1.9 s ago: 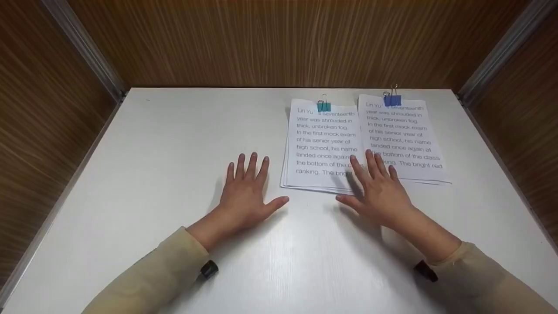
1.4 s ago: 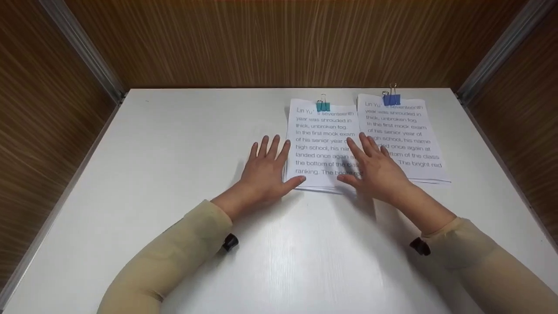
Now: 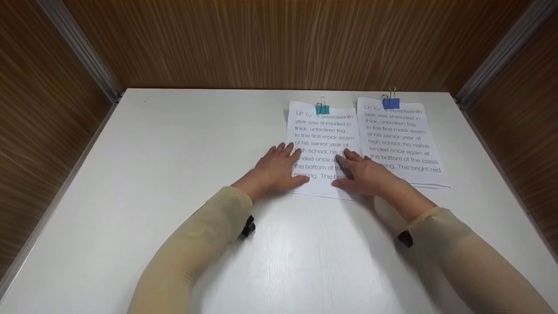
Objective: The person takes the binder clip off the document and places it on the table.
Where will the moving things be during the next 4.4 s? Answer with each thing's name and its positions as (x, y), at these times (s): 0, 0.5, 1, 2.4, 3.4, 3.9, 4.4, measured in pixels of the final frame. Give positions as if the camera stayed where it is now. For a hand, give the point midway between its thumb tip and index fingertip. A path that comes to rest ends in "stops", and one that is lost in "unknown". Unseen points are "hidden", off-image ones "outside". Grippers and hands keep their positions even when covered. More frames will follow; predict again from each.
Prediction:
printed paper stack: (322, 149) (322, 150) (318, 156) (309, 182) (306, 196) stops
teal binder clip: (323, 109) (322, 110) (318, 114) (305, 134) (303, 144) stops
right hand: (339, 167) (339, 168) (336, 173) (328, 202) (328, 214) (344, 145) (339, 138)

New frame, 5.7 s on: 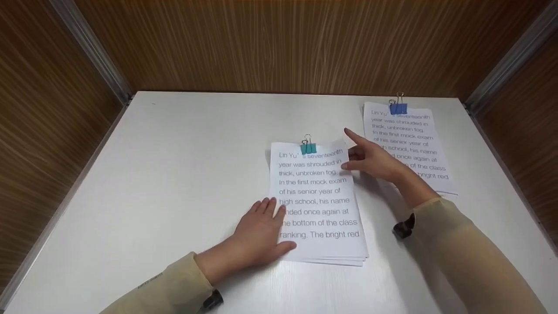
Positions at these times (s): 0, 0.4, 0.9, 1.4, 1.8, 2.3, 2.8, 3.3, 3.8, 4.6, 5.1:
printed paper stack: (315, 201) (315, 201) (315, 201) (315, 197) (316, 203) (317, 210) stops
teal binder clip: (309, 147) (308, 148) (309, 146) (308, 139) (308, 142) (307, 146) (307, 148) (304, 148) (303, 148) (267, 134) (213, 143)
right hand: (347, 145) (344, 151) (347, 151) (350, 147) (352, 151) (355, 154) (353, 156) stops

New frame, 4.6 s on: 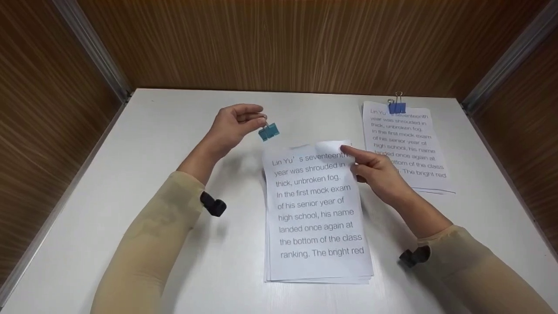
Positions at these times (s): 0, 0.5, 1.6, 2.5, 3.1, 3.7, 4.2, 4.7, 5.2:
teal binder clip: (269, 131) (214, 140) (177, 161) (173, 162) stops
left hand: (269, 114) (214, 125) (176, 144) (174, 145) (203, 135) (269, 170) (293, 200) unknown
right hand: (350, 155) (351, 155) (351, 155) (351, 155) (351, 155) (349, 152) (347, 158) (342, 204) (346, 219)

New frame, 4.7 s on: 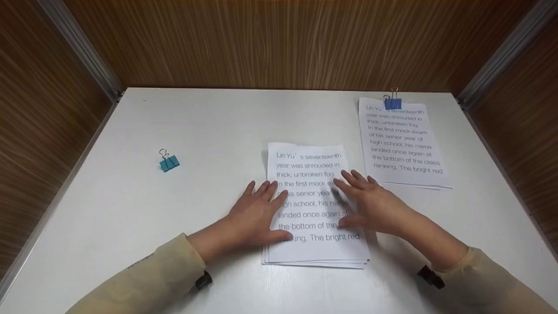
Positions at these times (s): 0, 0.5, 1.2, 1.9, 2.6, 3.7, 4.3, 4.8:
printed paper stack: (313, 203) (312, 202) (301, 192) (277, 184) (251, 182) (236, 182) stops
right hand: (340, 200) (345, 215) (333, 202) (308, 195) (281, 191) (268, 190) (305, 170) (390, 158)

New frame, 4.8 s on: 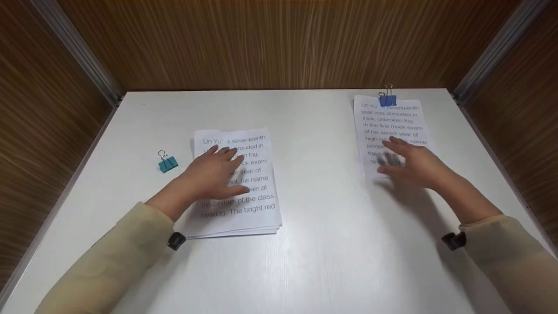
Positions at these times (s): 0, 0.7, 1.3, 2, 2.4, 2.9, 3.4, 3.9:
printed paper stack with blue clip: (396, 140) (396, 140) (393, 140) (393, 140) (382, 144) (368, 151) (355, 158) (341, 166)
left hand: (251, 171) (352, 167) (373, 179) (369, 181) (358, 186) (343, 196) (327, 206) (313, 215)
right hand: (384, 154) (416, 158) (415, 166) (414, 167) (404, 172) (390, 179) (376, 189) (361, 198)

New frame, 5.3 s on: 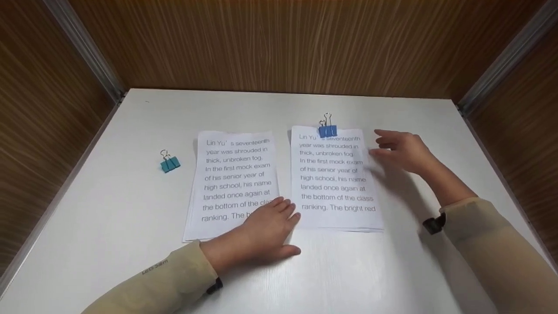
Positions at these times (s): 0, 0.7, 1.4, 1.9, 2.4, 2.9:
right hand: (377, 140) (366, 131) (363, 135) (363, 129) (361, 132) (372, 128)

